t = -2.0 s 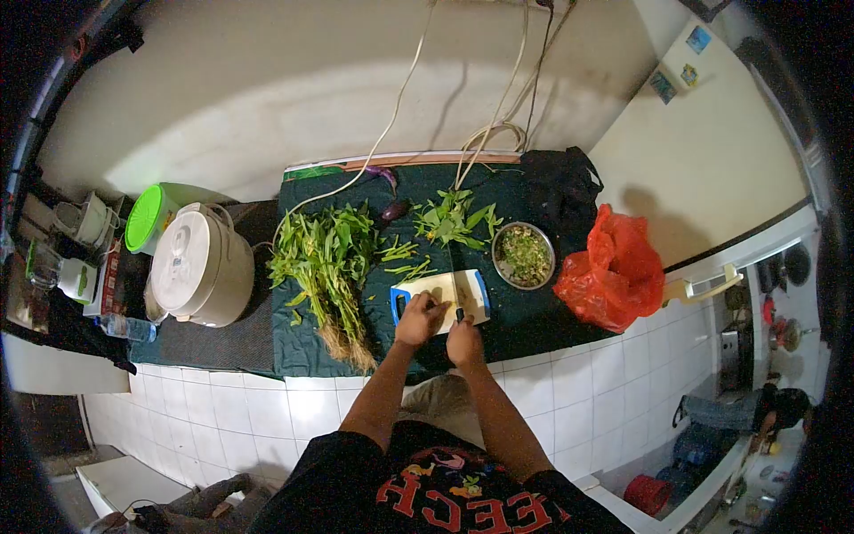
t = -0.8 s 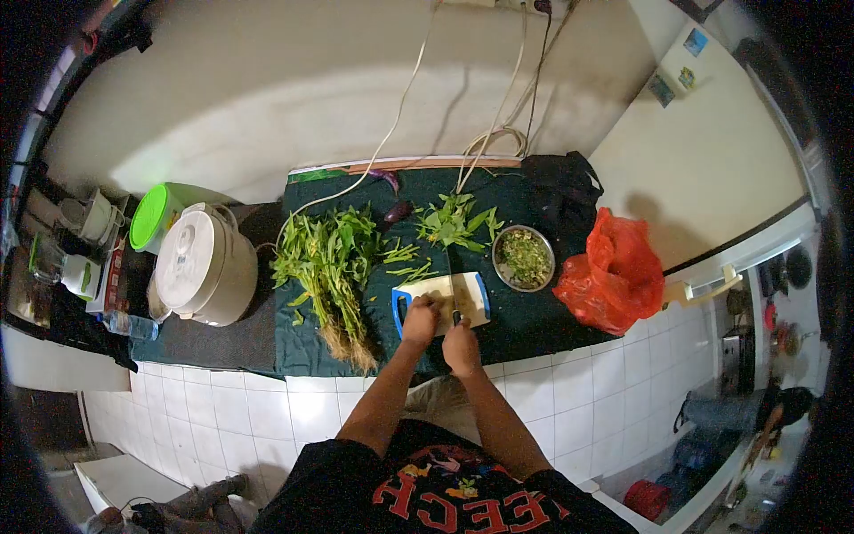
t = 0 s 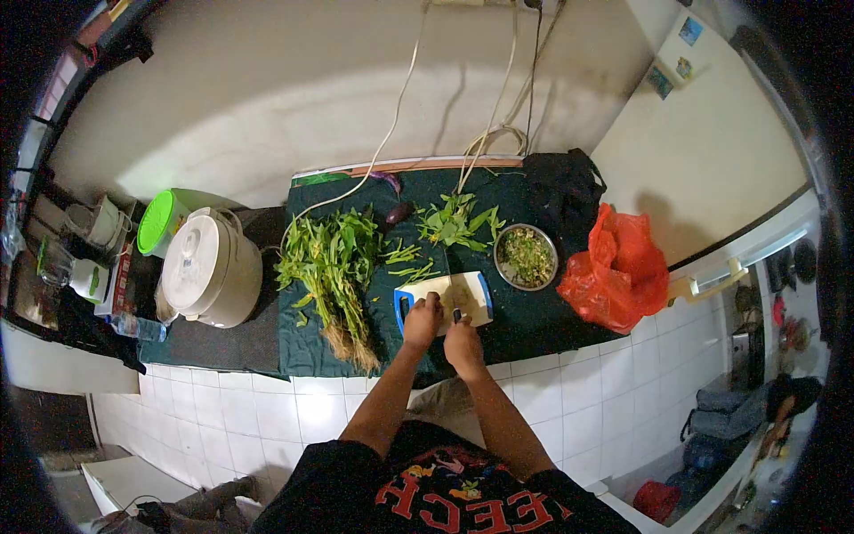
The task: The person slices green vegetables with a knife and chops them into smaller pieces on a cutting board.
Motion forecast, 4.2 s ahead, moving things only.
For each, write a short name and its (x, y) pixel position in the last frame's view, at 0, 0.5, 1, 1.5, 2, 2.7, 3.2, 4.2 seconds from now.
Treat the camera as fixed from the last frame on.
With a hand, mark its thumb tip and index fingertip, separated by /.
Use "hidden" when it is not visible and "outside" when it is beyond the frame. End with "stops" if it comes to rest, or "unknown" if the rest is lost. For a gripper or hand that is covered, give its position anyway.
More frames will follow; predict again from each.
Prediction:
left hand: (440, 306)/(435, 299) (441, 312)/(438, 297) (438, 321)/(438, 302) (429, 329)/(436, 307) stops

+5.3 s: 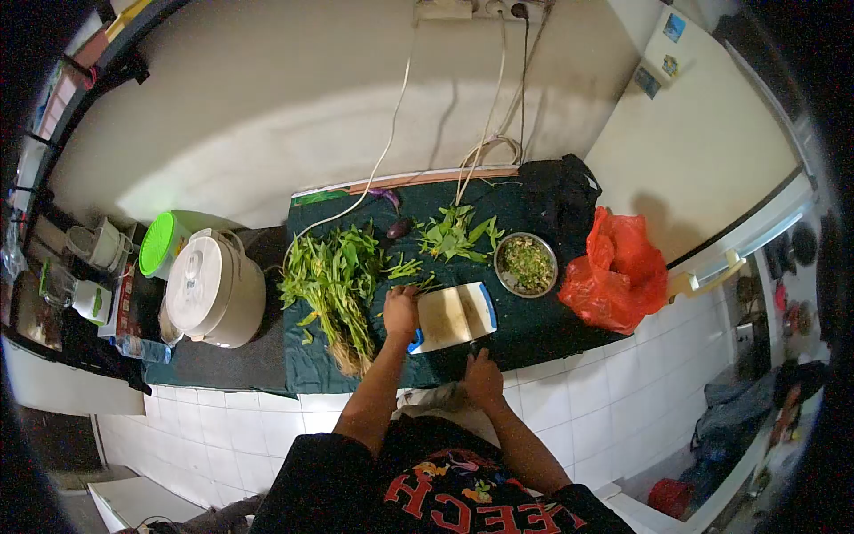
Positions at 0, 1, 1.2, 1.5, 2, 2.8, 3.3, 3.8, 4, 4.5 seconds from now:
thin green vegetable stem: (411, 287) (450, 322) (447, 318) (451, 324) (451, 324) (441, 318) stops
left hand: (415, 298)/(414, 290) (446, 329)/(452, 324) (445, 328)/(451, 322) (424, 303)/(421, 292) (447, 305)/(447, 281) (441, 328)/(448, 316) (447, 301)/(453, 283) (446, 301)/(446, 274) (443, 319)/(447, 296) (437, 322)/(434, 299)

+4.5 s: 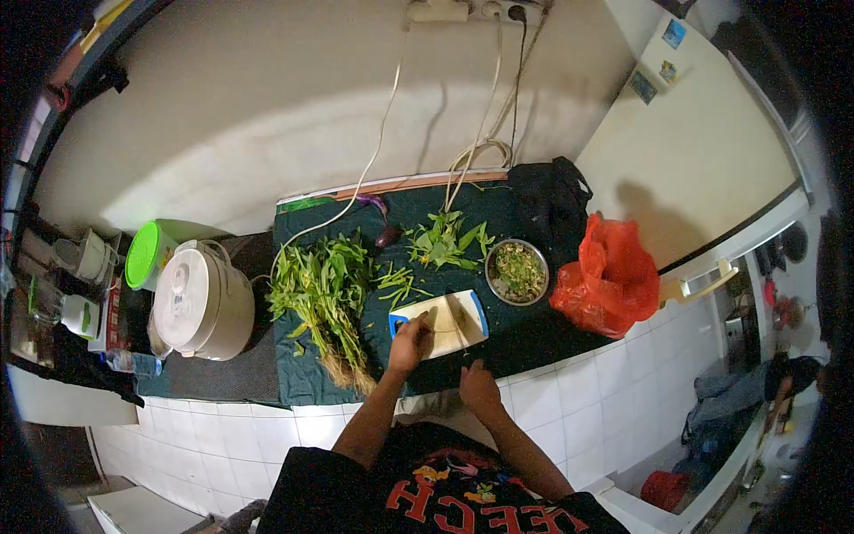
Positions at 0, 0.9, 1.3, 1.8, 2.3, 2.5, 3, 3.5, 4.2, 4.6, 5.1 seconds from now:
kitchen knife with black handle: (459, 334) (468, 332) (463, 336) (469, 328) (464, 328) (459, 314) (458, 317) (456, 323) (452, 319) stops
left hand: (429, 334)/(425, 310) (430, 332)/(428, 312) (440, 333)/(444, 312) (443, 320)/(441, 302) (429, 340)/(437, 320) (432, 342)/(438, 320) (438, 348)/(439, 324) stops
right hand: (463, 369)/(475, 369) (471, 365)/(485, 364) (471, 372)/(484, 368) (475, 359)/(488, 356) (468, 358)/(482, 356) (465, 346)/(477, 344) (463, 348)/(475, 343) (459, 353)/(470, 352) (453, 350)/(464, 351) stops

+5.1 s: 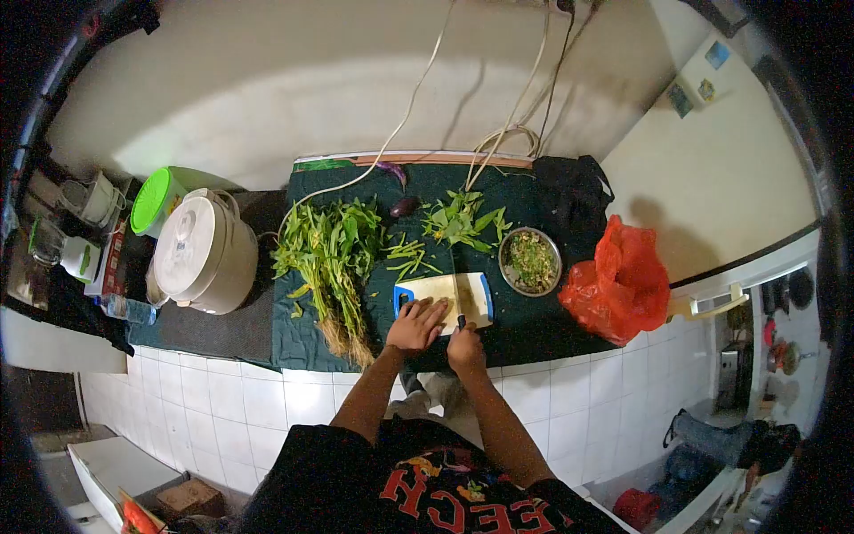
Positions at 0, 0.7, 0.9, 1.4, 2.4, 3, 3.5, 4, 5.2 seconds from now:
left hand: (440, 326)/(445, 301) (441, 327)/(447, 302) (440, 327)/(446, 302) (441, 328)/(445, 303) (445, 297)/(430, 275) (450, 301)/(431, 272) (449, 300)/(431, 271) (435, 297)/(430, 277) (429, 332)/(429, 324)
right hand: (456, 328)/(466, 329) (452, 328)/(462, 329) (451, 325)/(461, 325) (446, 324)/(455, 324) (464, 339)/(473, 346) (454, 341)/(465, 344) (453, 334)/(462, 337) (451, 332)/(463, 328) (461, 339)/(475, 335)

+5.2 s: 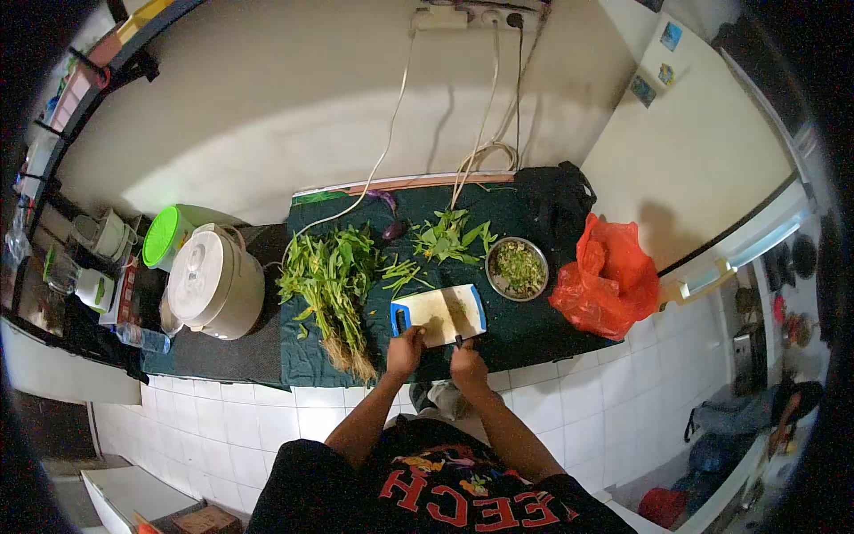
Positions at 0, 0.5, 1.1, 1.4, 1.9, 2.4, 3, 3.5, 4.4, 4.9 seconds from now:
kitchen knife with black handle: (451, 318) (449, 312) (475, 332) (475, 322) (479, 333) (473, 325) (491, 343) (486, 345) (497, 337) (487, 348)
left hand: (422, 341)/(422, 334) (449, 342)/(473, 330) (438, 311)/(458, 288) (449, 348)/(481, 334) (439, 318)/(460, 296) (467, 336)/(469, 332) (456, 295)/(458, 293) (440, 289)/(439, 288) (427, 278)/(430, 276) (444, 298)/(444, 294)
right hand: (454, 346)/(468, 342) (469, 349)/(482, 342) (490, 367)/(505, 363) (490, 348)/(483, 364) (500, 354)/(486, 368) (495, 350)/(479, 364) (511, 370)/(505, 389) (511, 369)/(514, 375) (516, 364)/(517, 361) (502, 369)/(510, 368)

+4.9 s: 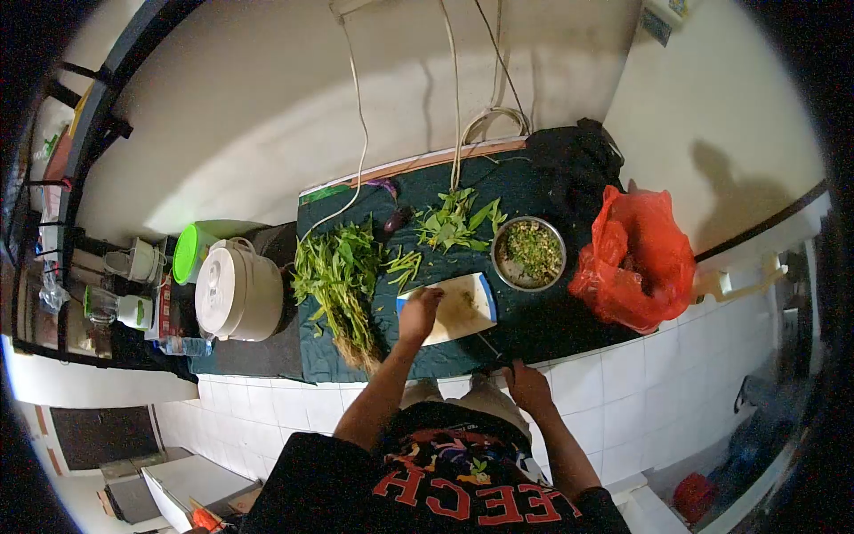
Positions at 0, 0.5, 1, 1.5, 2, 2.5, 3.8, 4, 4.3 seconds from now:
kitchen knife with black handle: (491, 347) (469, 324) (466, 323) (464, 321) (461, 316) (453, 303) (444, 292) (444, 306) (441, 292)
thin green vegetable stem: (435, 288) (436, 303) (441, 309) (440, 308) (444, 308) (443, 309) (439, 312) stops
left hand: (439, 297)/(440, 292) (439, 309)/(440, 304) (437, 319)/(445, 310) (437, 317)/(447, 308) (439, 313)/(446, 308) (438, 316)/(443, 307) (433, 325)/(439, 313) (429, 330)/(436, 315) (427, 330)/(437, 315)
right hand: (506, 371)/(517, 368) (477, 355)/(488, 357) (471, 352)/(486, 352) (469, 347)/(482, 349) (469, 343)/(481, 343) (462, 335)/(475, 333) (444, 331)/(456, 320) (447, 338)/(460, 335) (449, 327)/(461, 325)

